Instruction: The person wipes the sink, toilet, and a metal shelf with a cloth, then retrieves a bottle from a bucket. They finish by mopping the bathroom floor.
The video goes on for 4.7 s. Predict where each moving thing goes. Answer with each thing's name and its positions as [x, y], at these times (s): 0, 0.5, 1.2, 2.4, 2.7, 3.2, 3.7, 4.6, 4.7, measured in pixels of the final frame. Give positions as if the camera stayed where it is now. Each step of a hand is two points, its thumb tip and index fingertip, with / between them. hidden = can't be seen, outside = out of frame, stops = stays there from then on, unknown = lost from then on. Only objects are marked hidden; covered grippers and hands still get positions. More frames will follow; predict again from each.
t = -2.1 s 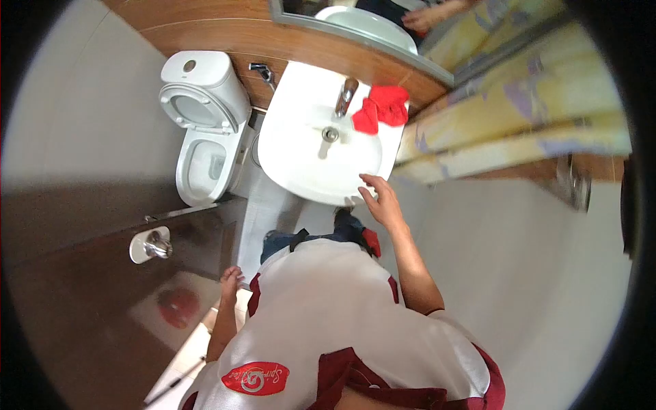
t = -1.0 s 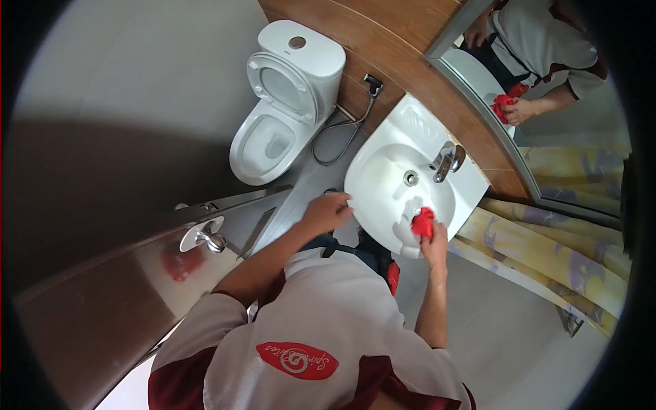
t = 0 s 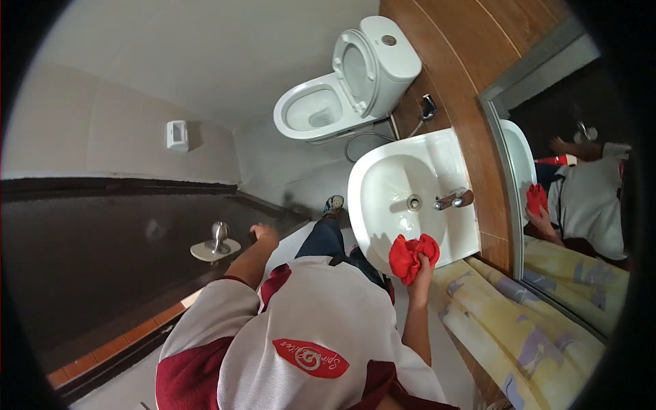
red cleaning cloth: [413, 256] [332, 200] [322, 84] [272, 93] [306, 125] [328, 109] [312, 122] [336, 109] [328, 112]
dark brown door: [123, 266] [150, 266] [214, 209] stops
left hand: [272, 240]/[268, 233] [264, 273]/[262, 267] [275, 196]/[272, 193] [277, 186]/[276, 187] stops
right hand: [422, 253]/[423, 241] [350, 198]/[349, 190] [333, 99]/[329, 87] [282, 101]/[280, 94] [317, 135]/[311, 127] [335, 111]/[335, 109] [318, 128]/[319, 124] [342, 121]/[339, 111] [340, 114]/[335, 107]

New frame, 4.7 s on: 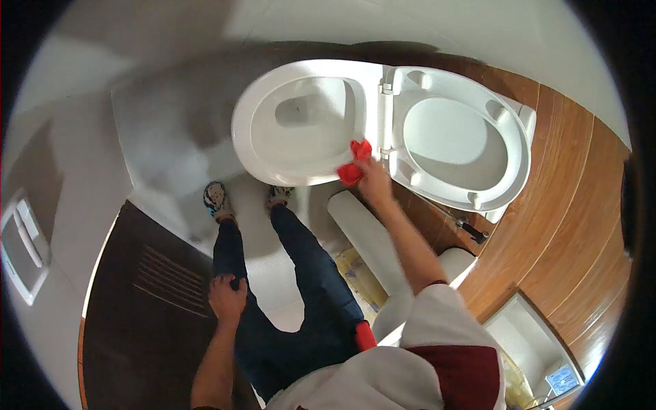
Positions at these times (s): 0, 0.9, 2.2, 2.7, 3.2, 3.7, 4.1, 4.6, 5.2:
red cleaning cloth: [355, 163] [431, 205] [462, 97] [509, 173] [535, 176] [514, 212] [545, 171] [456, 294] [393, 331]
left hand: [241, 282]/[232, 279] [245, 284]/[238, 282] [251, 285]/[244, 283] [244, 288]/[236, 282] [209, 331]/[206, 325] [214, 332]/[204, 327] [283, 280]/[269, 277] [233, 274]/[213, 257] [353, 242]/[322, 228]
right hand: [366, 169]/[361, 148] [426, 220]/[424, 212] [458, 114]/[451, 88] [508, 189]/[509, 164] [529, 181]/[538, 166] [505, 221]/[522, 203] [539, 176]/[550, 166] [447, 294]/[463, 291] [384, 335]/[399, 329]

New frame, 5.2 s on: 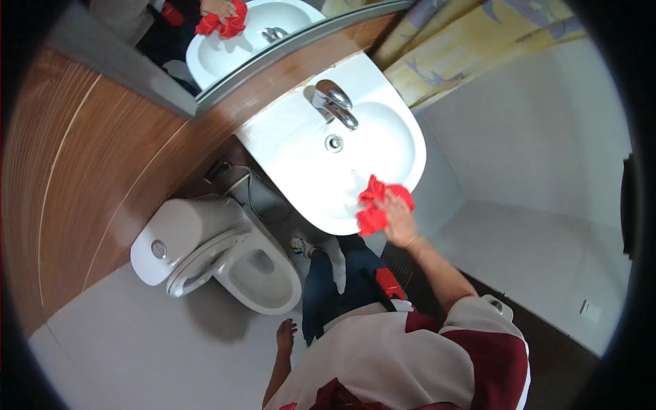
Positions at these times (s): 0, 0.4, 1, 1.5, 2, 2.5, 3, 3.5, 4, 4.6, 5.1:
red cleaning cloth: [381, 203] [404, 170] [403, 108] [363, 86] [370, 66] [350, 90] [382, 108] [327, 190] [369, 196] [362, 178] [352, 147]
left hand: [287, 319]/[292, 319] [278, 326]/[284, 326] [311, 312]/[317, 313] [310, 247]/[315, 244] [283, 285]/[291, 287] [258, 291]/[265, 292] [259, 292]/[267, 292] [265, 288]/[273, 291] [255, 301]/[267, 300] [258, 306]/[271, 308] [265, 299]/[276, 300]
right hand: [384, 220]/[379, 195] [404, 182]/[415, 160] [398, 121]/[403, 99] [362, 104]/[358, 78] [365, 86]/[365, 70] [350, 107]/[351, 93] [388, 129]/[384, 110] [322, 205]/[330, 207] [369, 215]/[370, 209] [364, 196]/[365, 195] [347, 158]/[342, 140]

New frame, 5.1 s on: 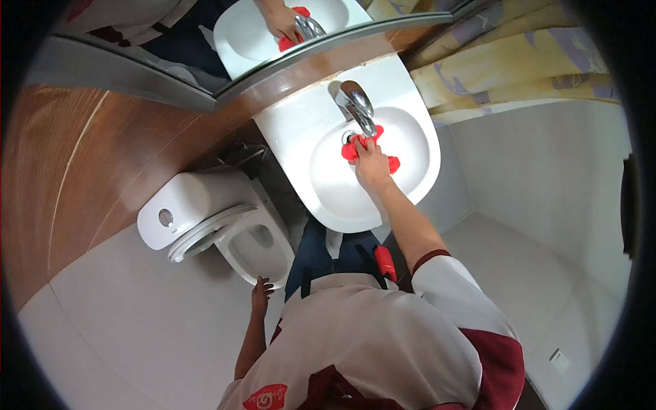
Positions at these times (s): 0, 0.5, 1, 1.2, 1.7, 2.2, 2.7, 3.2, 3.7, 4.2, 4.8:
red cleaning cloth: [367, 149] [360, 156] [333, 180] [376, 159] [390, 135] [367, 130] [329, 153] [336, 179] [320, 171] [342, 133] [328, 149]
left hand: [259, 277]/[269, 279] [260, 278]/[272, 280] [260, 288]/[272, 291] [260, 287]/[271, 289] [257, 285]/[268, 289] [258, 288]/[269, 291] [259, 288]/[270, 291] [260, 284]/[270, 288] [259, 289]/[269, 293] [257, 281]/[265, 285] [261, 288]/[271, 291]
right hand: [360, 159]/[358, 140] [350, 175]/[353, 155] [337, 190]/[334, 183] [377, 162]/[374, 153] [376, 154]/[377, 139] [359, 148]/[361, 135] [336, 171]/[340, 154] [348, 183]/[338, 174] [322, 165]/[320, 159] [339, 132]/[335, 131] [322, 145]/[322, 146]

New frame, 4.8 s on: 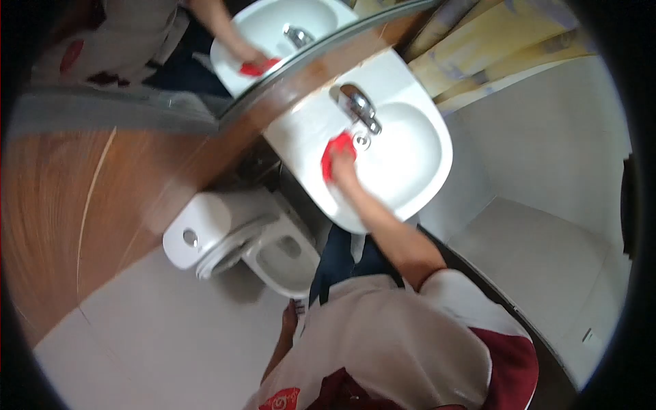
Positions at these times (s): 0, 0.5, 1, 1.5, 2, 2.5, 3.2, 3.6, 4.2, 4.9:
red cleaning cloth: [338, 153] [348, 219] [346, 233] [332, 216] [430, 117] [408, 171] [410, 131] [398, 129] [435, 162] [409, 236]
left hand: [290, 297]/[300, 299] [292, 292]/[303, 292] [318, 323]/[330, 322] [303, 327]/[311, 323] [323, 317]/[332, 316] [321, 314]/[333, 312] [346, 295]/[356, 291] [363, 297]/[372, 292] [326, 292]/[338, 288] [353, 256]/[367, 245]
right hand: [332, 150]/[333, 151] [353, 238]/[342, 222] [353, 248]/[338, 232] [346, 230]/[333, 211] [431, 129]/[431, 107] [419, 180]/[416, 173] [421, 149]/[416, 141] [403, 150]/[395, 137] [443, 166]/[436, 162] [447, 226]/[428, 214]

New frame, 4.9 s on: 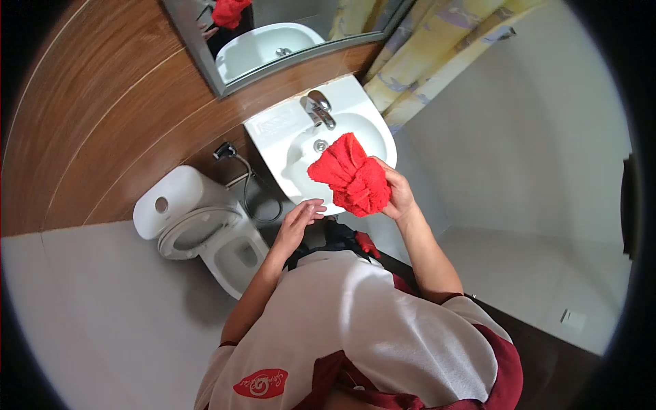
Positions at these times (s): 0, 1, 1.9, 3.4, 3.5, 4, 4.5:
red cleaning cloth: [351, 176] [449, 173] [469, 162] [332, 174] [335, 178] [325, 181] [334, 133]
left hand: [306, 205]/[319, 204] [372, 198]/[377, 200] [454, 181]/[452, 180] [328, 175]/[328, 169] [321, 177]/[326, 173] [324, 188]/[323, 186] [266, 274]/[261, 275]
right hand: [379, 167]/[363, 158] [472, 171]/[465, 157] [487, 164]/[475, 145] [361, 198]/[342, 199] [362, 194]/[338, 193] [330, 201]/[334, 175] [333, 146]/[339, 127]

